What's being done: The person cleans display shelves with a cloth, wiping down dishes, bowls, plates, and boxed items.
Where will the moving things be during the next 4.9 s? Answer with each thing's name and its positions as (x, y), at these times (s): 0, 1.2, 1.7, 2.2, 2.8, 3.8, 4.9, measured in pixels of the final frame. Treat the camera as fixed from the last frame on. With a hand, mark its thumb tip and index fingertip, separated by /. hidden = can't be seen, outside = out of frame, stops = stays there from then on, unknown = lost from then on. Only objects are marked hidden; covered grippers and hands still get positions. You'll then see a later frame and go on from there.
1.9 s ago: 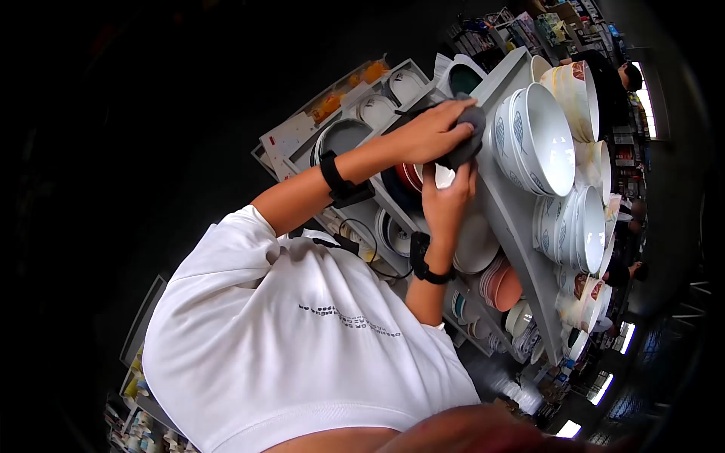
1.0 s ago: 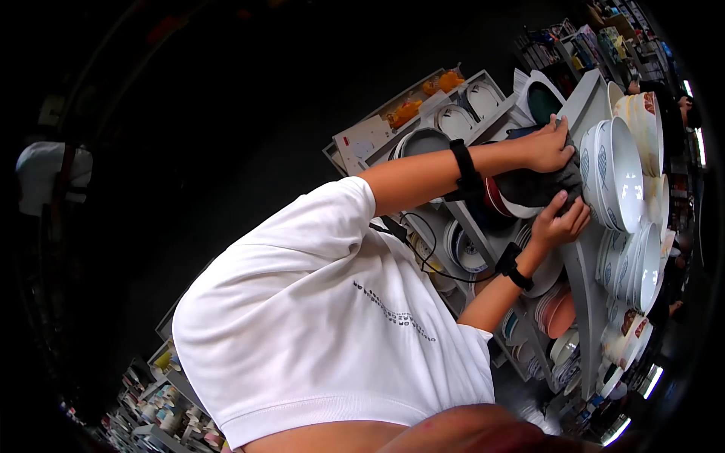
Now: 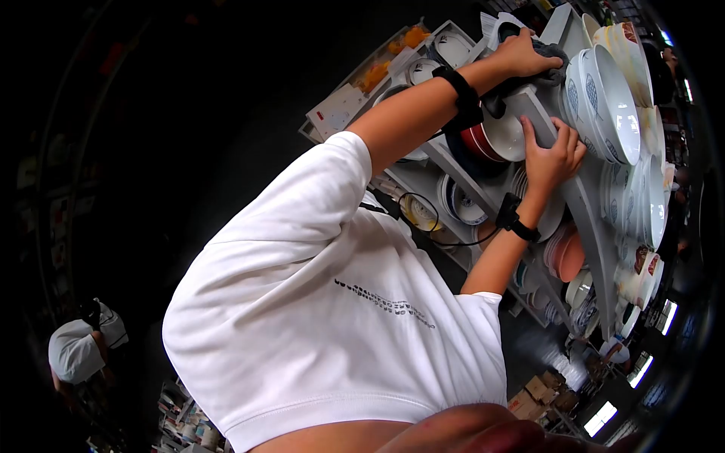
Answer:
gray and blue cleaning cloth: (532, 62) hidden hidden hidden (396, 132) (420, 126) (292, 199)

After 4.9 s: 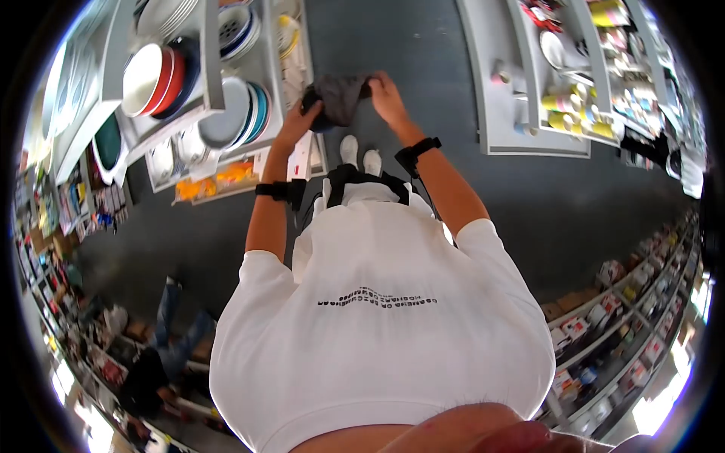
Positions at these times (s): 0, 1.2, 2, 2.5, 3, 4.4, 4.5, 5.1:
gray and blue cleaning cloth: (336, 99) (302, 134) (254, 206) (185, 158) (206, 112) (191, 111) (184, 113) (205, 105)
left hand: (318, 103)/(312, 102) (292, 144)/(261, 135) (253, 230)/(262, 205) (190, 173)/(175, 165) (232, 129)/(210, 125) (177, 140)/(166, 125) (167, 139)/(159, 124) (197, 129)/(180, 111)
right hand: (369, 78)/(369, 80) (351, 155)/(352, 129) (267, 183)/(242, 175) (199, 159)/(186, 142) (205, 99)/(191, 91) (213, 90)/(199, 84) (209, 90)/(195, 85) (236, 96)/(224, 84)

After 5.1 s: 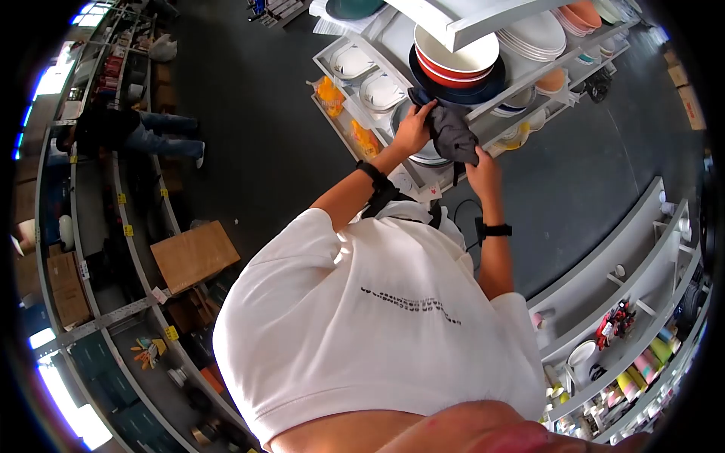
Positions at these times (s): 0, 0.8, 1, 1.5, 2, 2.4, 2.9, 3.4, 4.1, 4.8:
gray and blue cleaning cloth: (450, 130) (375, 66) (379, 71) (374, 65) (392, 92) (390, 99) (418, 32) (494, 27) (475, 49) (410, 40)
left hand: (422, 127)/(436, 102) (355, 69)/(361, 46) (370, 92)/(375, 75) (373, 74)/(390, 73) (372, 70)/(391, 77) (384, 81)/(406, 101) (384, 29)/outside (475, 55)/(469, 7) (460, 60)/(448, 19) (413, 14)/outside
right hand: (467, 162)/(475, 143) (392, 97)/(391, 82) (378, 80)/(376, 65) (381, 84)/(376, 71) (399, 105)/(400, 91) (400, 110)/(397, 95) (483, 68)/(483, 29) (533, 28)/(528, 2) (527, 40)/(517, 11) (423, 41)/(453, 39)

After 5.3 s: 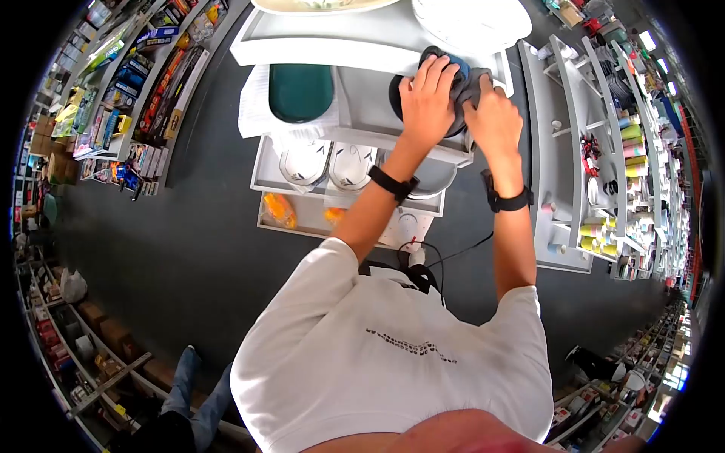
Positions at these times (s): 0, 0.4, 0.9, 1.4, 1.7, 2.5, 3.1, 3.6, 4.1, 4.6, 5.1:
gray and blue cleaning cloth: (462, 88) (359, 70) (441, 119) (494, 125) (386, 70) (270, 62) (430, 102) (411, 149) (356, 130) (356, 129) (398, 139)
white ribbed foam wrapping sheet: (256, 108) (256, 108) (256, 108) (256, 108) (256, 108) (256, 108) (256, 108) (256, 108) (258, 92) (257, 95) (258, 99)
left hand: (440, 93)/(448, 64) (318, 63)/(306, 35) (444, 96)/(448, 59) (471, 118)/(479, 75) (370, 82)/(376, 53) (289, 89)/(287, 61) (423, 143)/(431, 134) (313, 130)/(317, 115) (297, 126)/(281, 94) (293, 98)/(270, 78) (298, 95)/(273, 79)
right hand: (468, 99)/(482, 77) (402, 88)/(407, 54) (452, 168)/(465, 147) (504, 160)/(526, 135) (375, 105)/(388, 59) (270, 80)/(282, 45) (424, 121)/(439, 98) (402, 154)/(418, 139) (343, 145)/(353, 119) (347, 142)/(355, 117) (391, 147)/(398, 125)

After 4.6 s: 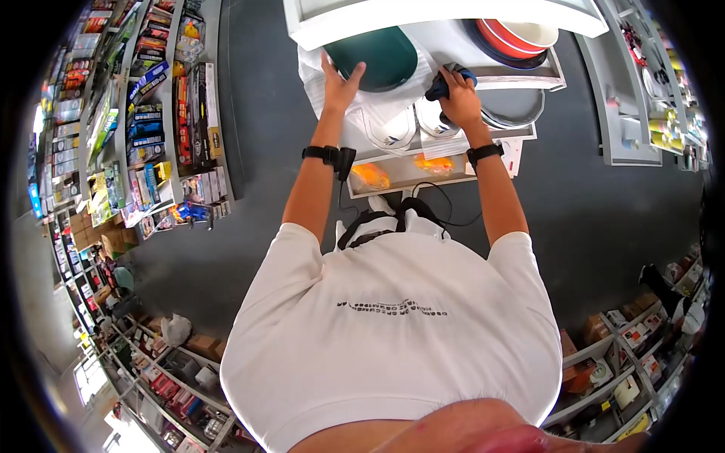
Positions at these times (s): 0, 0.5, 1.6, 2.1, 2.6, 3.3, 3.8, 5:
gray and blue cleaning cloth: (449, 80) (492, 80) (339, 153) (346, 124) (357, 107) (315, 92) (325, 105) (344, 149)
white ribbed foam wrapping sheet: (317, 79) (320, 83) (312, 71) (363, 63) (346, 55) (309, 46) (312, 50) (310, 57)
left hand: (366, 68)/(322, 56) (371, 64)/(325, 55) (317, 71)/(329, 69) (347, 61)/(356, 45) (322, 50)/(338, 31) (301, 36)/(309, 30) (293, 33)/(299, 27) (312, 48)/(327, 38)
right hand: (445, 97)/(442, 68) (488, 90)/(487, 66) (340, 152)/(339, 118) (346, 132)/(356, 118) (361, 115)/(369, 101) (304, 82)/(311, 68) (315, 117)/(319, 101) (337, 156)/(350, 144)

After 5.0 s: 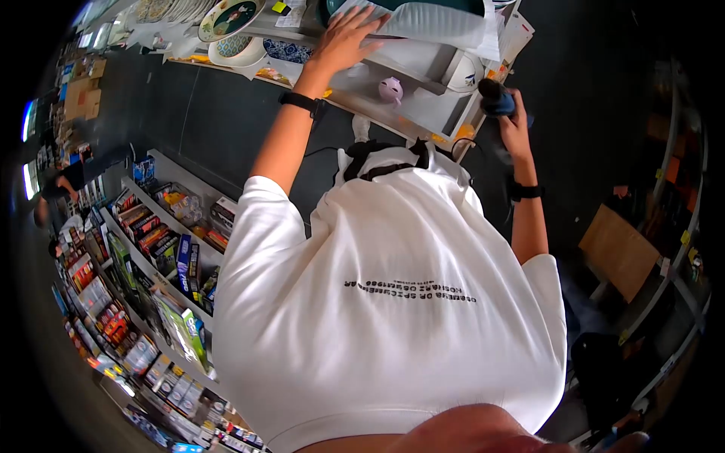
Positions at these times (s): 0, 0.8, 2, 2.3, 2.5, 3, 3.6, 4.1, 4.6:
gray and blue cleaning cloth: (496, 100) (410, 63) (388, 64) (325, 69) (316, 73) (290, 45) (289, 50) (266, 39) (319, 66)
white ribbed foam wrapping sheet: (431, 23) (348, 4) (293, 30) (293, 30) (293, 30) (348, 29) (381, 6) (415, 16) (432, 21)
left hand: (372, 39)/(377, 18) (335, 28)/(348, 13) (300, 101)/(311, 82) (329, 88)/(341, 65) (330, 84)/(336, 73) (280, 54)/(288, 31) (287, 54)/(296, 34) (276, 51)/(281, 33) (314, 49)/(334, 32)
right hand: (496, 111)/(497, 91) (405, 71)/(405, 51) (341, 67)/(339, 55) (322, 77)/(310, 65) (315, 79)/(300, 61) (368, 52)/(364, 35) (372, 29)/(386, 7) (444, 33)/(480, 35) (469, 37)/(487, 57)

